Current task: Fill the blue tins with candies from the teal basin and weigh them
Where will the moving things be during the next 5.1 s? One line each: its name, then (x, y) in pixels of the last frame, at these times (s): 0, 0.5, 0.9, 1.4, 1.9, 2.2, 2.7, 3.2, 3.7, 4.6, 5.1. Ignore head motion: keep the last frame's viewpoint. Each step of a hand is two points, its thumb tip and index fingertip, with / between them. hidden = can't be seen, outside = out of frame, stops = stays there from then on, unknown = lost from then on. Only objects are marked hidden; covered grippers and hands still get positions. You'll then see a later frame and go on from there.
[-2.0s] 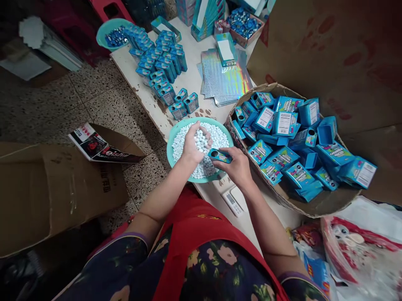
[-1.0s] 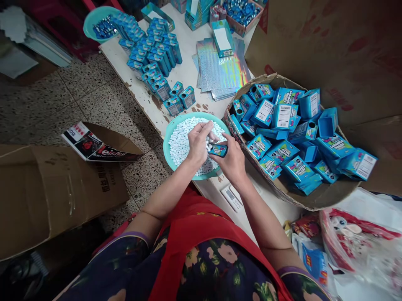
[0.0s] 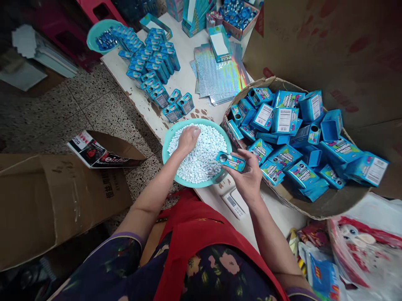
blue candy tin: (231, 161) (233, 162) (216, 158) (208, 155) (212, 152) (213, 151) (215, 152) (214, 155) (212, 157) (238, 181) (255, 201)
handful of white candies: (201, 151) (197, 148) (194, 147) (199, 149) (202, 144) (205, 144) (208, 144) (206, 146) hidden hidden hidden
left hand: (200, 128)/(200, 130) (207, 142)/(204, 142) (197, 133)/(195, 138) (194, 129)/(194, 138) (199, 121)/(201, 131) (203, 119)/(202, 130) (205, 117)/(205, 128) (202, 120)/(205, 137) (200, 126)/(206, 145) (206, 142)/(203, 139) (211, 145)/(204, 140)
right hand: (225, 167)/(239, 151) (226, 165)/(241, 152) (211, 163)/(219, 148) (204, 159)/(207, 142) (207, 155)/(212, 138) (208, 155)/(214, 138) (211, 154)/(218, 141) (210, 156)/(218, 144) (208, 159)/(217, 148) (236, 190)/(250, 176) (254, 205)/(270, 203)

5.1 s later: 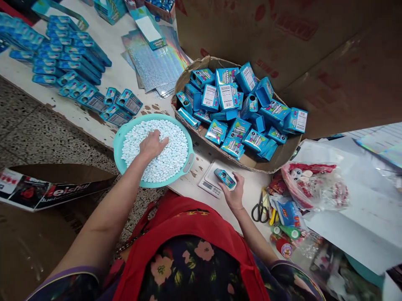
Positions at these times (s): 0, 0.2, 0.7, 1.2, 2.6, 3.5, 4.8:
blue candy tin: (225, 178) (225, 178) (225, 178) (225, 178) (226, 180) (111, 128) hidden
blue candy tin: hidden hidden (264, 143) (267, 188) (242, 196) (227, 182) hidden
blue candy tin: (116, 115) (116, 115) (116, 115) (116, 115) (116, 115) (116, 115) (103, 73)
left hand: (168, 139)/(161, 136) (168, 140)/(162, 136) (167, 143)/(162, 135) (153, 141)/(154, 138) (225, 182)/(221, 173) (105, 133)/(103, 134) (102, 78)/(102, 79)
right hand: (223, 182)/(235, 175) (244, 160)/(254, 152) (248, 150)/(260, 139) (259, 194)/(266, 186) (239, 199)/(243, 195) (228, 182)/(226, 175) unknown

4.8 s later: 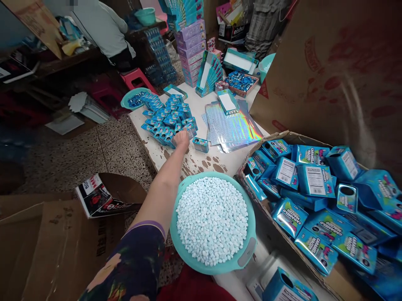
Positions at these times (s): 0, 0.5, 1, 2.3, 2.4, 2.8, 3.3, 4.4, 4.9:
blue candy tin: hidden hidden (291, 298) (237, 243) (235, 243) (235, 242) (237, 236) (237, 244) (259, 247)
blue candy tin: (201, 145) (202, 144) (191, 138) stops
left hand: (187, 132)/(186, 131) (203, 145)/(196, 138) (193, 144)/(188, 142) (224, 213)/(221, 213) (222, 214)/(219, 215) (225, 210)/(222, 219) (229, 208)/(226, 218) (230, 230)/(234, 227) (237, 201)/(234, 195)

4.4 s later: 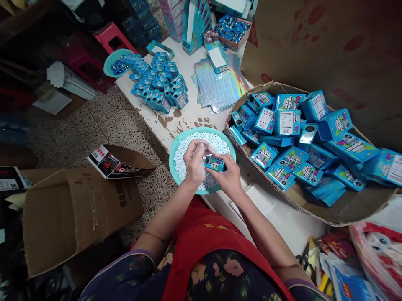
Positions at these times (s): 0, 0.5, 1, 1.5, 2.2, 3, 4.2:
blue candy tin: (214, 164) (230, 166) (230, 166) (213, 164) stops
left hand: (202, 144)/(207, 146) (220, 148)/(219, 145) (210, 146)/(208, 151) (193, 142)/(193, 146) (198, 136)/(199, 147) (201, 136)/(202, 146) (215, 162)/(214, 150)
right hand: (207, 167)/(212, 158) (224, 170)/(229, 160) (224, 168)/(230, 160) (206, 168)/(208, 159) (205, 166)/(208, 158) (206, 164)/(209, 156) (213, 168)/(215, 160)

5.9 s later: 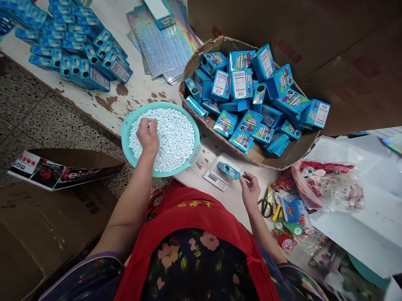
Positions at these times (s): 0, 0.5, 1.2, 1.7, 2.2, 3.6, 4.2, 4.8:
blue candy tin: (229, 171) (229, 171) (214, 170) (219, 170) (229, 171) (228, 172) (165, 118) (122, 94)
blue candy tin: (242, 140) (242, 140) (242, 140) (242, 140) (242, 140) (239, 141) (246, 143) (218, 170)
left hand: (153, 120)/(154, 125) (165, 129)/(165, 126) (201, 144)/(205, 152) (206, 148)/(207, 148) (178, 139)/(182, 138) (228, 173)/(225, 167) (153, 127)/(155, 124) (124, 103)/(124, 105)
right hand: (241, 178)/(244, 174) (233, 179)/(238, 169) (213, 175)/(217, 167) (220, 178)/(224, 169) (227, 179)/(235, 171) (233, 137)/(247, 128) (245, 144)/(253, 136) (225, 167)/(220, 159)

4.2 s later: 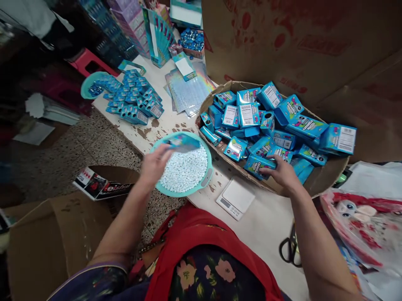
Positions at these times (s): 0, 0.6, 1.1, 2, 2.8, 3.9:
blue candy tin: (182, 144) (154, 126) stops
blue candy tin: (259, 166) (225, 193) (226, 193) (218, 181) (190, 170) (177, 168)
left hand: (171, 152)/(173, 150) (154, 133)/(154, 135) (191, 158)/(185, 153) (172, 146)/(175, 151) (167, 144)/(169, 151) (159, 144)/(167, 146)
right hand: (257, 168)/(266, 159) (232, 191)/(229, 182) (229, 193)/(233, 191) (217, 187)/(221, 179) (191, 174)/(192, 164) (176, 171)/(182, 159)

